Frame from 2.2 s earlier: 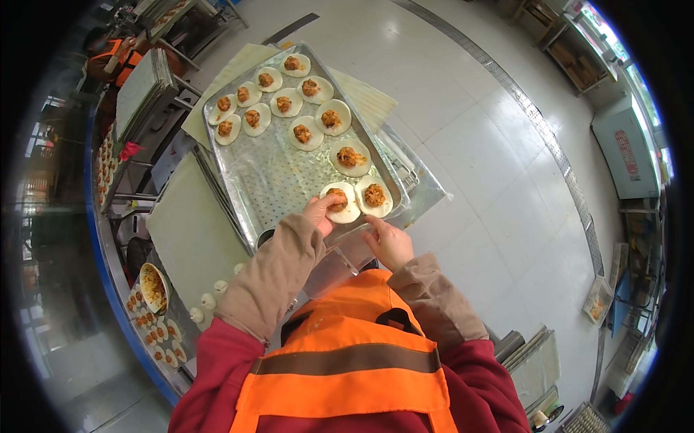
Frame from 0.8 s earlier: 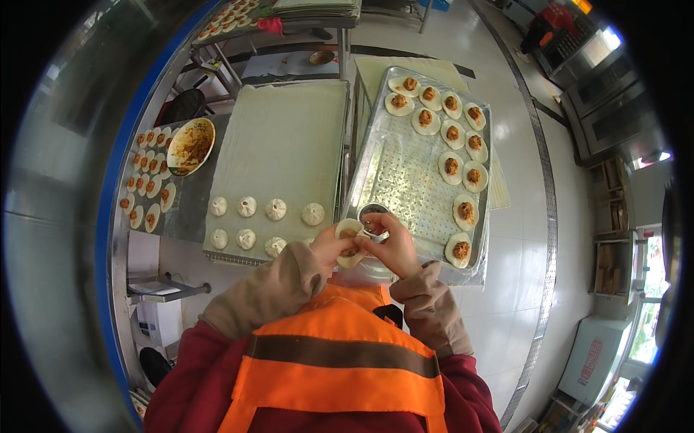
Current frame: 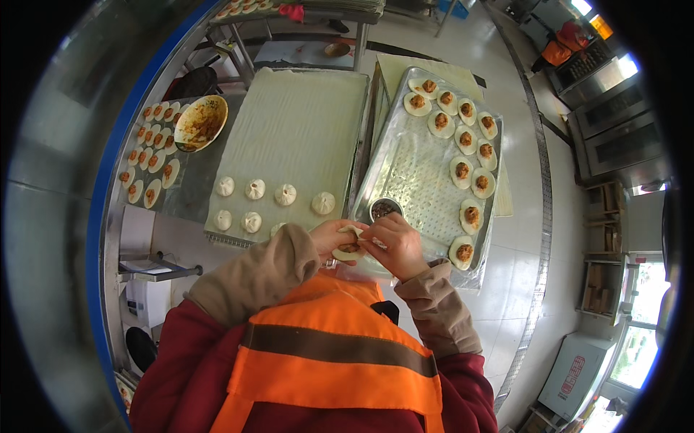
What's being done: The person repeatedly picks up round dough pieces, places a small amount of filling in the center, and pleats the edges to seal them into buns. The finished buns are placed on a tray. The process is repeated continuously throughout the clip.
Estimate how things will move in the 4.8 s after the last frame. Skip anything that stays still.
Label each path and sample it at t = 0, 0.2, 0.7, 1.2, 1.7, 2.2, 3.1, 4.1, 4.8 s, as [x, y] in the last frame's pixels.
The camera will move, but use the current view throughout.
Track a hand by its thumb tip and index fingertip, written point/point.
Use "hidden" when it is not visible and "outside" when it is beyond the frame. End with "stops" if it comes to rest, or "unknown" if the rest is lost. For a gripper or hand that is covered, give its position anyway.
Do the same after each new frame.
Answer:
round dough wrapper with filling (bun): [348, 245] [346, 250] [352, 233] [352, 240] [352, 236] [355, 244] [357, 230] [363, 232] [366, 219]
left hand: [360, 232]/[369, 232] [357, 244]/[363, 243] [359, 240]/[367, 222] [361, 251]/[364, 245] [360, 237]/[370, 231] [358, 248]/[369, 240] [357, 229]/[370, 220] [362, 224]/[375, 221] [365, 190]/[385, 204]
right hand: [366, 241]/[367, 233] [358, 248]/[360, 239] [366, 239]/[370, 234] [360, 247]/[365, 236] [365, 243]/[368, 236] [365, 243]/[368, 236] [366, 235]/[371, 228] [370, 236]/[373, 227] [377, 223]/[382, 214]

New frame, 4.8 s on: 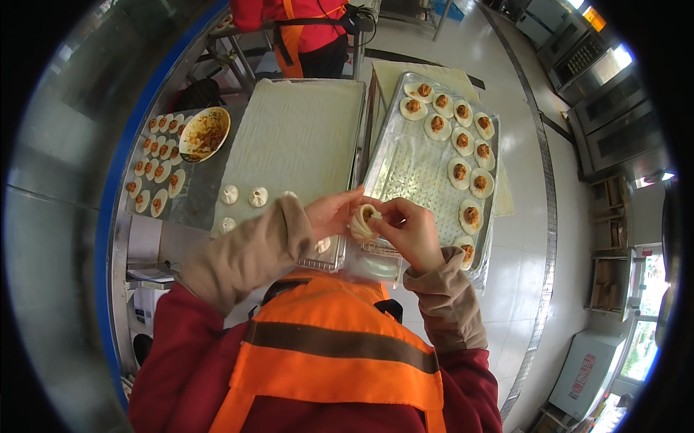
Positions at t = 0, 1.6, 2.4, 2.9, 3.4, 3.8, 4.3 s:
round dough wrapper with filling (bun): [364, 221] [364, 220] [351, 238] [356, 242] [358, 254] [365, 250] [368, 251]
left hand: [362, 193]/[382, 206] [349, 178]/[381, 215] [345, 184]/[375, 234] [341, 195]/[375, 220] [363, 207]/[384, 244] [361, 206]/[388, 235] [363, 210]/[388, 238]
right hand: [374, 225]/[380, 216] [369, 223]/[365, 213] [367, 241]/[364, 237] [362, 254]/[364, 238] [361, 265]/[365, 253] [368, 263]/[375, 252] [370, 261]/[373, 254]

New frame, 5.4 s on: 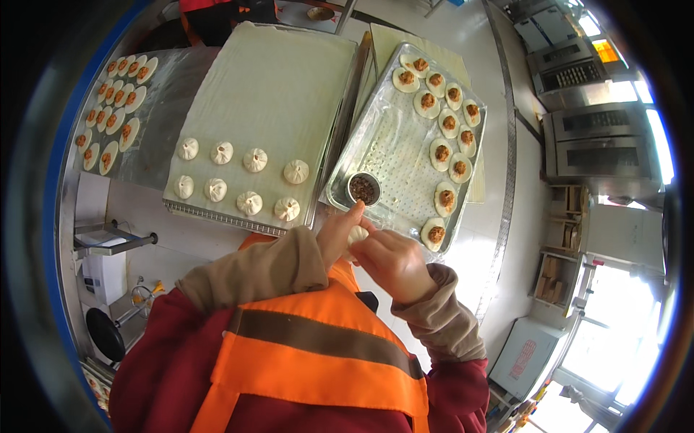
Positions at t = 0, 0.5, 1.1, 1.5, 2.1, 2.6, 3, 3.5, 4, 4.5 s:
round dough wrapper with filling (bun): [356, 238] [329, 244] [330, 223] [327, 202] [228, 183] [209, 112] [208, 116] [201, 111] stops
round dough wrapper with filling (bun): [435, 234] [435, 234] [435, 234] [435, 234] [435, 234] [435, 234] [435, 234] [435, 234] [460, 239] [484, 252]
left hand: [360, 200]/[372, 234] [316, 210]/[336, 237] [317, 191]/[336, 214] [311, 179]/[334, 198] [207, 160]/[241, 155] [142, 171]/[163, 165] [143, 176]/[161, 169] [164, 153]/[180, 150] [423, 227]/[414, 217] [427, 235]/[427, 217]
right hand: [359, 254]/[360, 251] [359, 201]/[361, 195] [361, 200]/[363, 199] [335, 209]/[337, 202] [230, 201]/[215, 164] [204, 122]/[213, 102] [207, 116]/[211, 110] [220, 144]/[233, 129] [370, 275]/[372, 277] [423, 266]/[422, 265]

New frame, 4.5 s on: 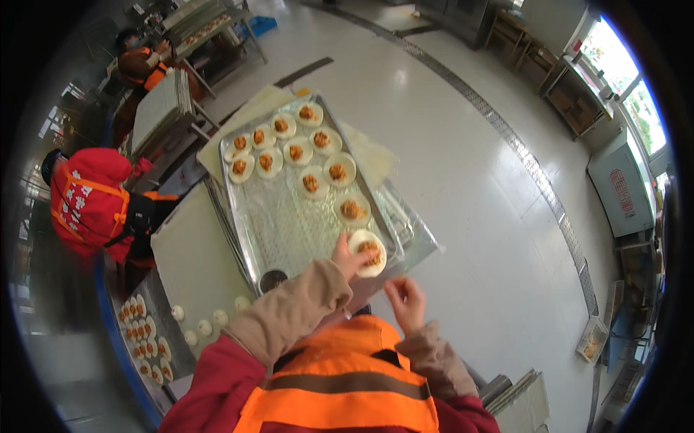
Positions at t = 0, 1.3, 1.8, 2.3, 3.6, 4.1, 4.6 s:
round dough wrapper with filling (bun): [367, 253] [269, 333] [267, 342] [267, 348] [259, 342] [244, 333] [252, 336]
left hand: [372, 251]/[360, 237] [281, 316]/[284, 304] [278, 319]/[282, 309] [287, 327]/[293, 315] [284, 335]/[290, 316] [266, 324]/[268, 306] [283, 329]/[284, 312]
right hand: [384, 286]/[386, 283] [290, 317]/[289, 303] [282, 325]/[279, 312] [283, 336]/[278, 324] [278, 329]/[273, 321] [271, 322]/[274, 316] [269, 331]/[263, 319]

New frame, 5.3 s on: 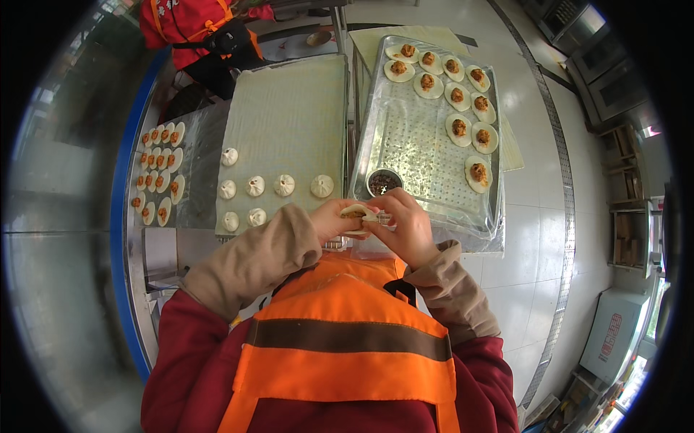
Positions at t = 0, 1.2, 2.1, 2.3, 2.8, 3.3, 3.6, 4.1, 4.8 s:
round dough wrapper with filling (bun): [357, 220] [364, 223] [367, 210] [370, 210] [368, 223] [350, 221] [355, 222] [360, 237] [366, 236]
left hand: [365, 223]/[374, 213] [368, 222]/[383, 219] [345, 172]/[378, 194] [349, 174]/[383, 197] [359, 174]/[391, 213] [336, 170]/[381, 212] [340, 174]/[378, 200] [354, 186]/[383, 221] [360, 193]/[387, 222]
right hand: [372, 224]/[375, 216] [369, 222]/[374, 211] [371, 213]/[375, 209] [374, 212]/[377, 204] [372, 226]/[366, 217] [362, 221]/[356, 214] [358, 225]/[361, 212] [366, 248]/[368, 231] [367, 247]/[371, 237]

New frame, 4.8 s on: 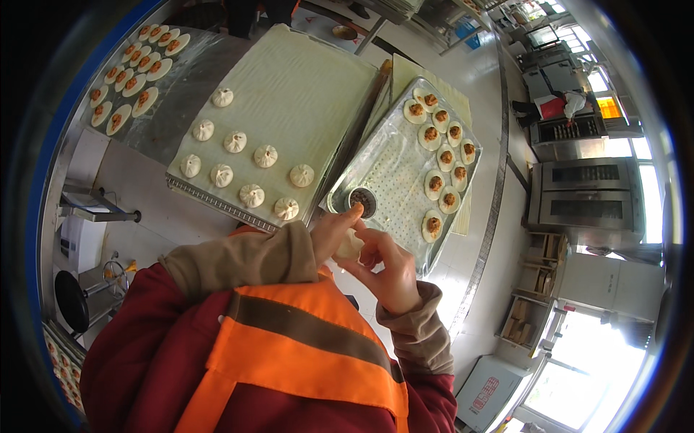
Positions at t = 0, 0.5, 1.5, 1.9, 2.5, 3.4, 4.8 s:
round dough wrapper with filling (bun): [348, 246] [351, 246] [356, 240] [348, 234] [320, 232] [336, 204] [335, 195]
left hand: [359, 206]/[365, 239] [362, 205]/[368, 234] [354, 205]/[371, 236] [334, 193]/[359, 218] [311, 197]/[328, 221] [325, 172]/[344, 192] [328, 166]/[346, 187]
right hand: [350, 256]/[357, 249] [358, 254]/[362, 247] [357, 252]/[367, 241] [351, 245]/[360, 240] [349, 210]/[351, 207] [346, 203]/[348, 199] [339, 200]/[347, 184]

